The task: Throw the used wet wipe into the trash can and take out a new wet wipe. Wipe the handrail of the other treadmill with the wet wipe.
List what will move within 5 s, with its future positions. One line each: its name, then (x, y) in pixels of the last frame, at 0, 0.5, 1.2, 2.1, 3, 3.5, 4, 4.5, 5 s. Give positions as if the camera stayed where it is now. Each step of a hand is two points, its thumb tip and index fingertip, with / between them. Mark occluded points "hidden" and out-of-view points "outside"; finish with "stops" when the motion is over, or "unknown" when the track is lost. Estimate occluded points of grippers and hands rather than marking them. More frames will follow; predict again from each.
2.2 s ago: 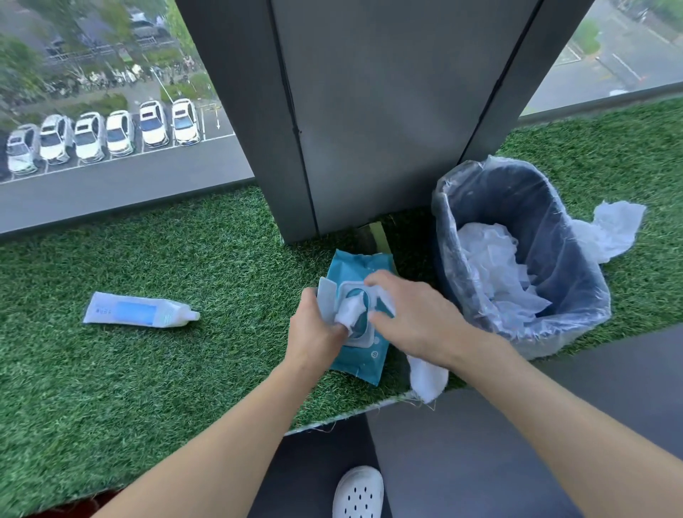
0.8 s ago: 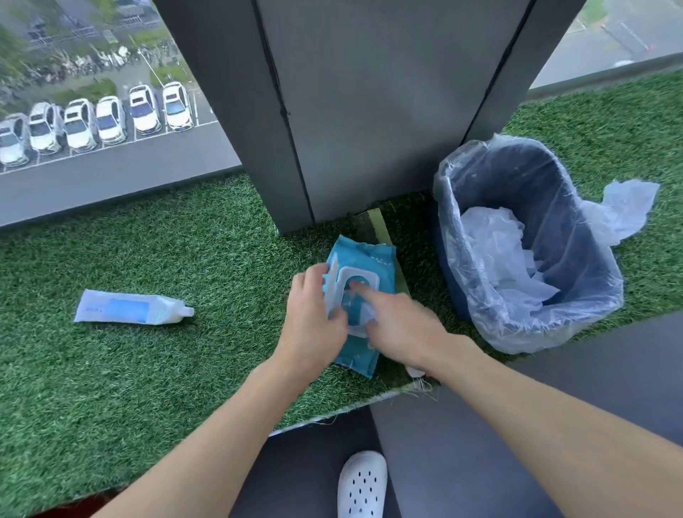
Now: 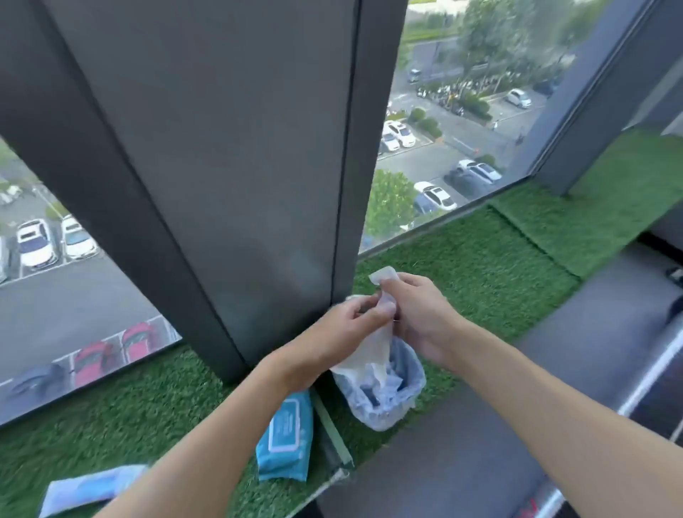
white wet wipe: (371, 340) hidden hidden hidden hidden hidden outside outside outside

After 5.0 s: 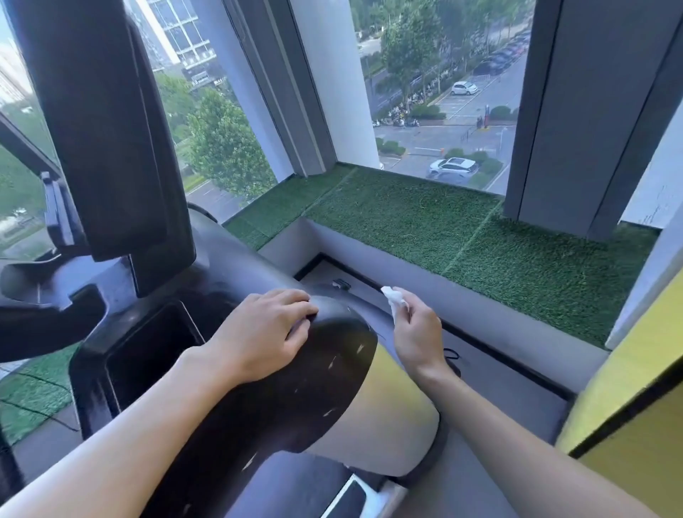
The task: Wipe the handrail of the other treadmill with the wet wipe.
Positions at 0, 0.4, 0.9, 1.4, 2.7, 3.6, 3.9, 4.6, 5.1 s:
white wet wipe: (394, 298) (364, 311) (361, 324) (351, 341) (310, 392) (306, 425) (293, 438) (352, 330) (330, 304)
left hand: (308, 319)/(316, 316) (302, 327)/(312, 318) (300, 325)/(312, 316) (293, 328)/(300, 328) (268, 360)/(289, 336) (269, 360)/(290, 337) (269, 359)/(288, 338) (262, 355)/(280, 336) (263, 352)/(277, 334)
right hand: (396, 301)/(386, 289) (366, 305)/(350, 327) (360, 330)/(357, 311) (341, 354)/(359, 329) (295, 406)/(325, 378) (285, 427)/(306, 398) (263, 432)/(270, 409) (347, 344)/(360, 321) (329, 308)/(323, 292)

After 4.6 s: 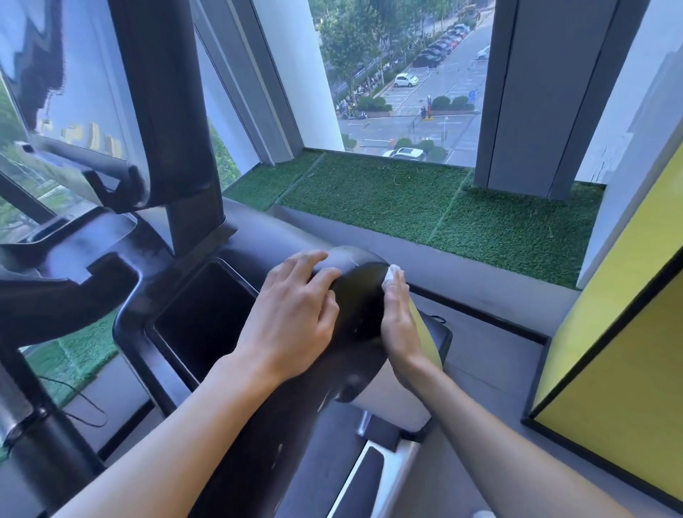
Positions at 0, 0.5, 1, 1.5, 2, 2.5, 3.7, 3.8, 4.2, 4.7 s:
white wet wipe: (391, 274) (366, 252) (373, 252) (374, 272) (356, 308) (335, 345) (346, 257) (351, 247) (339, 245) (354, 256)
left hand: (328, 293)/(334, 279) (326, 291)/(331, 277) (326, 293)/(330, 279) (313, 315)/(322, 290) (311, 315)/(322, 286) (310, 317)/(321, 288) (297, 315)/(304, 300) (295, 315)/(302, 303) (292, 341)/(301, 311) (293, 343)/(302, 313)
right hand: (390, 286)/(395, 267) (368, 254)/(356, 241) (375, 253)/(366, 253) (367, 286)/(380, 260) (342, 325)/(368, 292) (320, 360)/(351, 328) (352, 253)/(331, 252) (358, 246)/(334, 247) (345, 250)/(327, 239) (358, 266)/(349, 247)

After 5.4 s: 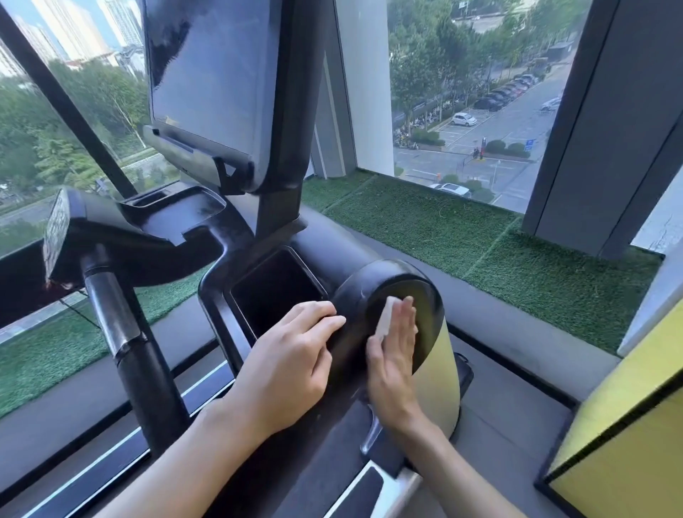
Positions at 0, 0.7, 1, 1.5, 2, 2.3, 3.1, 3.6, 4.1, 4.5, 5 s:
white wet wipe: (386, 317) (357, 287) (339, 293) (339, 312) (352, 331) (349, 362) (362, 330) (330, 307) (336, 310) (338, 344) (339, 398)
left hand: (319, 345)/(340, 321) (313, 347)/(331, 334) (310, 343)/(326, 336) (310, 344)/(324, 338) (295, 381)/(321, 340) (300, 376)/(322, 332) (291, 378)/(314, 348) (275, 377)/(297, 359) (256, 416)/(286, 377) stops
right hand: (376, 334)/(398, 300) (371, 292)/(353, 272) (350, 296)/(332, 280) (349, 325)/(330, 302) (346, 354)/(364, 308) (329, 383)/(365, 347) (349, 348)/(373, 312) (345, 302)/(329, 289) (348, 319)/(334, 295) (329, 371)/(352, 322) (318, 408)/(360, 376)

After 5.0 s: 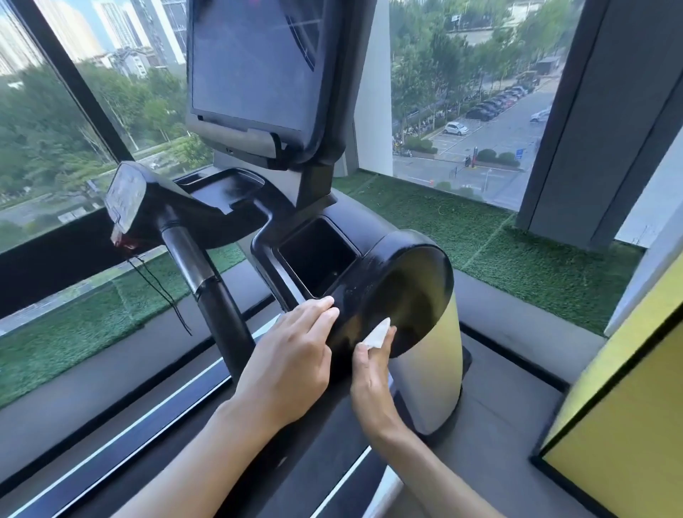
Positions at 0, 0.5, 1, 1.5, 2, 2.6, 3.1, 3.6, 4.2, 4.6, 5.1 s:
white wet wipe: (377, 334) (395, 347) (387, 336) (400, 260) (350, 269) (374, 248) (361, 281) (384, 330) (352, 379) (383, 327) (357, 270)
left hand: (316, 343)/(333, 312) (317, 341)/(333, 311) (381, 306)/(377, 298) (349, 282)/(356, 268) (319, 333)/(330, 311) (313, 342)/(327, 316) (308, 345)/(319, 324) (307, 346)/(320, 323) (305, 348)/(318, 325) (307, 344)/(319, 324) (281, 355)/(302, 344)
right hand: (361, 338)/(391, 319) (383, 335)/(359, 338) (383, 314)/(374, 306) (403, 278)/(398, 256) (358, 293)/(348, 267) (370, 274)/(366, 247) (343, 323)/(357, 282) (349, 347)/(385, 319) (367, 340)/(357, 348) (344, 355)/(381, 318) (358, 292)/(347, 277)

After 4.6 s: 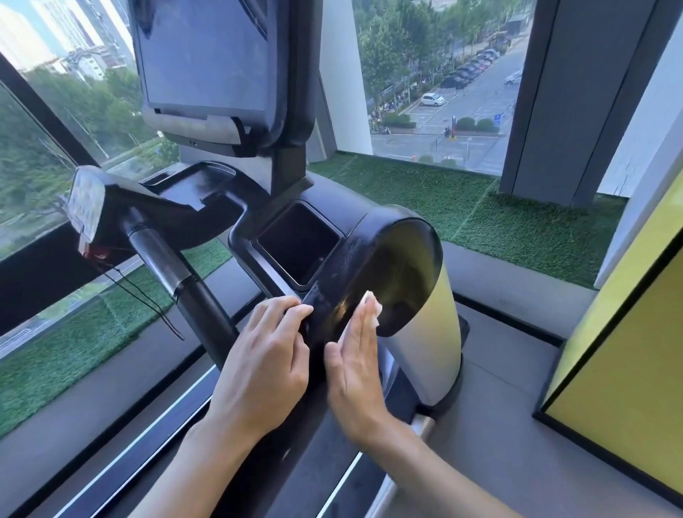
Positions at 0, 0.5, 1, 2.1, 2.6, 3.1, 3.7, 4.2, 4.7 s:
white wet wipe: (372, 307) (340, 252) (309, 291) (359, 343) (363, 355) (371, 335) (320, 277) (298, 322) (330, 354)
left hand: (296, 334)/(307, 312) (272, 348)/(291, 334) (268, 373)/(291, 337) (262, 375)/(285, 348) (261, 374)/(286, 349) (264, 374)/(286, 348) (253, 370)/(269, 369) (250, 375)/(267, 364) (356, 377)/(322, 368)
right hand: (336, 339)/(370, 298) (343, 274)/(331, 260) (309, 332)/(296, 305) (320, 362)/(357, 329) (343, 345)/(349, 338) (337, 338)/(373, 318) (320, 314)/(314, 289) (330, 362)/(294, 336) (340, 356)/(312, 346)

